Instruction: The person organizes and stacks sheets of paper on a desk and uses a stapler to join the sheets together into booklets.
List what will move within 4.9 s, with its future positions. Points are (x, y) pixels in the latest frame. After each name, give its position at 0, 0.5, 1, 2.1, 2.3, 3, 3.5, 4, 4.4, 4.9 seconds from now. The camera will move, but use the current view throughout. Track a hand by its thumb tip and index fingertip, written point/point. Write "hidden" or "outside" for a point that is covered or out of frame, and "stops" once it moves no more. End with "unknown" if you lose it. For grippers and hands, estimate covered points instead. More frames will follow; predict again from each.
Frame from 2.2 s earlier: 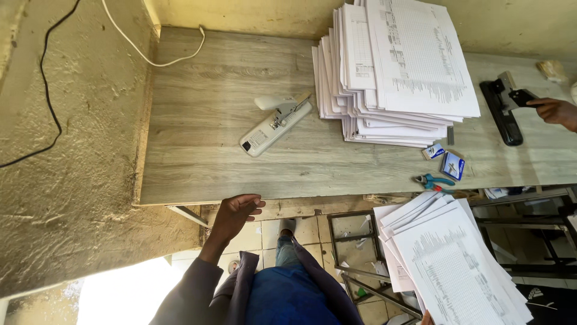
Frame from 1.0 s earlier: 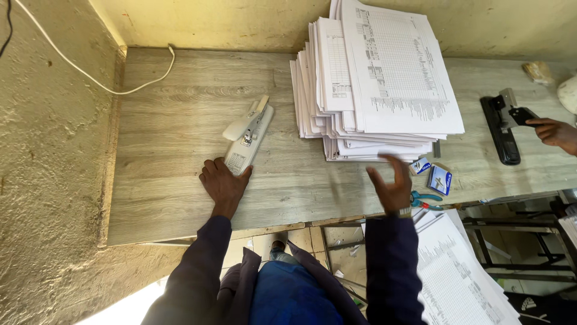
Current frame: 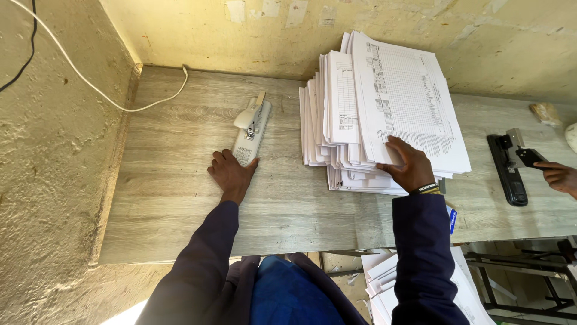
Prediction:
bundle of printed paper sheets: (408, 102) (409, 105) (401, 98) (277, 242) (263, 247) (250, 263) (257, 223) (247, 205) (235, 212) (280, 211)
left hand: (262, 163)/(230, 161) (263, 168)/(230, 159) (256, 196)/(231, 179) (261, 300)/(255, 267) (236, 277)/(228, 267) (198, 260)/(198, 247) (180, 234)/(183, 234) (186, 225)/(173, 221) (186, 226)/(177, 221) (263, 276)/(268, 303)
right hand: (380, 170)/(387, 148) (385, 162)/(388, 142) (402, 142)/(402, 144) (220, 269)/(224, 252) (246, 264)/(243, 249) (330, 255)/(334, 259) (342, 228)/(338, 238) (343, 225)/(347, 218) (319, 233)/(323, 221) (282, 273)/(289, 288)

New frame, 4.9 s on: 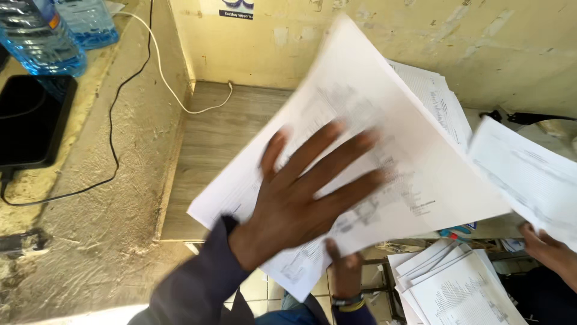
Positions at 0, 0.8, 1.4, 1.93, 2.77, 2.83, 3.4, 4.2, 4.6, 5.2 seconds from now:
bundle of printed paper sheets: (347, 162) (285, 233) (284, 224) (292, 217) (306, 193) (306, 193) (303, 165) (302, 176) (307, 158) (310, 174)
left hand: (358, 178)/(374, 178) (235, 258)/(234, 249) (228, 213)/(231, 207) (241, 199)/(244, 195) (243, 196)/(231, 181) (241, 200)/(230, 186) (245, 165)/(228, 148) (242, 224)/(240, 212) (226, 178)/(234, 177) (257, 208)/(247, 197)
right hand: (327, 247)/(333, 263) (341, 264)/(333, 266) (362, 234)/(343, 234) (353, 237)/(352, 234) (377, 201)/(386, 188) (377, 203)/(384, 190) (396, 175)/(386, 181) (364, 220)/(350, 206) (402, 179)/(398, 184) (372, 210)/(374, 220)

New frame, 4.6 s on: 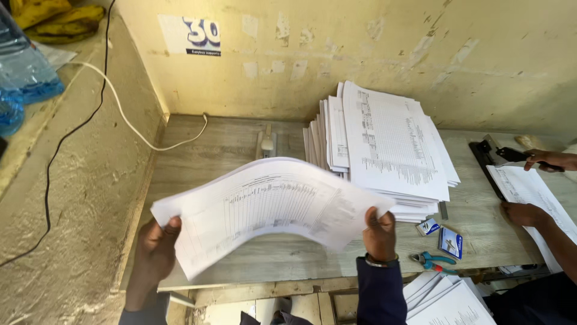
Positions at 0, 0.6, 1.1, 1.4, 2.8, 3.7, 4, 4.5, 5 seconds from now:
bundle of printed paper sheets: (270, 199) (277, 214) (282, 212) (272, 225) (279, 221) (280, 216) (278, 217) (268, 225) (273, 220)
left hand: (179, 227)/(192, 223) (216, 257)/(207, 243) (197, 238)/(199, 239) (194, 246)/(186, 244) (215, 244)/(202, 238) (221, 231)/(209, 219) (219, 222)/(213, 221) (213, 240)/(199, 244) (206, 235)/(201, 232)
right hand: (372, 216)/(370, 220) (345, 249)/(348, 258) (361, 225)/(359, 232) (363, 236)/(368, 245) (363, 226)/(361, 220) (357, 223)/(358, 214) (354, 223)/(353, 217) (345, 237)/(344, 240) (346, 229)/(348, 236)

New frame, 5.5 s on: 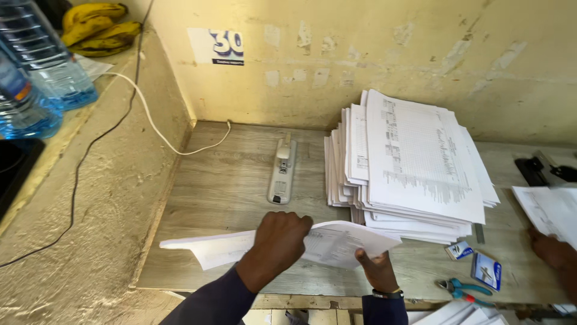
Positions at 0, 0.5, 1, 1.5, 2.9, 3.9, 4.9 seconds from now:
bundle of printed paper sheets: (305, 244) (286, 213) (306, 192) (293, 221) (282, 211) (301, 208) (293, 208)
left hand: (288, 242)/(297, 243) (236, 219)/(222, 228) (248, 213)/(248, 222) (250, 233)/(245, 227) (247, 241)/(249, 247) (256, 218)/(248, 206) (252, 230)/(247, 227)
right hand: (358, 255)/(357, 247) (381, 280)/(359, 243) (363, 234)/(365, 220) (343, 252)/(342, 265) (318, 254)/(322, 249) (349, 236)/(353, 220) (334, 240)/(334, 252)

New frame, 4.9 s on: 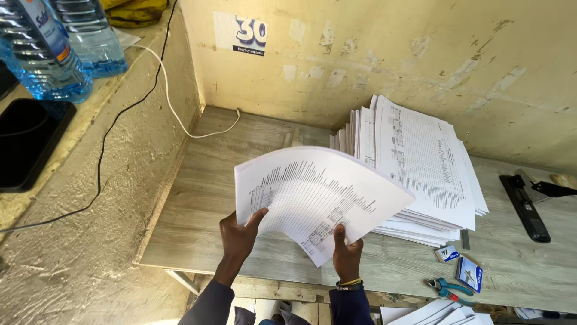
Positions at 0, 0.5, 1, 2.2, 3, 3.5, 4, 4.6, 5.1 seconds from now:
bundle of printed paper sheets: (305, 199) (300, 203) (311, 191) (309, 195) (304, 208) (302, 211) (304, 211) (298, 200) (299, 200)
left hand: (266, 216)/(259, 213) (263, 181)/(262, 184) (265, 200)/(262, 208) (263, 215)/(262, 214) (262, 230)/(258, 228) (266, 221)/(260, 213) (282, 187)/(289, 188) (347, 165)/(335, 145) (235, 183)/(224, 193)
right hand: (340, 233)/(337, 244) (341, 233)/(336, 241) (350, 223)/(352, 217) (349, 230)/(345, 230) (339, 239)/(336, 237) (339, 240)/(335, 239) (335, 240)/(331, 237) (353, 258)/(347, 248) (381, 222)/(376, 231)

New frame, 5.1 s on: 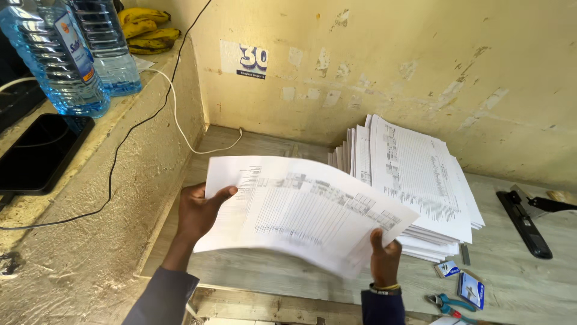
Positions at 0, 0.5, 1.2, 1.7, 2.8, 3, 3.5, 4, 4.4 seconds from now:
bundle of printed paper sheets: (298, 210) (293, 228) (299, 211) (296, 224) (291, 224) (292, 220) stops
left hand: (237, 192)/(226, 201) (240, 228)/(227, 234) (241, 207)/(236, 201) (241, 222)/(232, 219) (241, 238)/(229, 229) (242, 230)/(233, 225) (242, 229)/(229, 228) (235, 229)/(225, 228) (238, 208)/(230, 205)
right hand: (378, 234)/(374, 243) (362, 257)/(364, 246) (372, 240)/(370, 241) (367, 248)/(364, 245) (352, 253)/(350, 251) (354, 246)/(351, 243) (355, 247)/(352, 246) (364, 246)/(360, 243) (371, 235)/(366, 237)

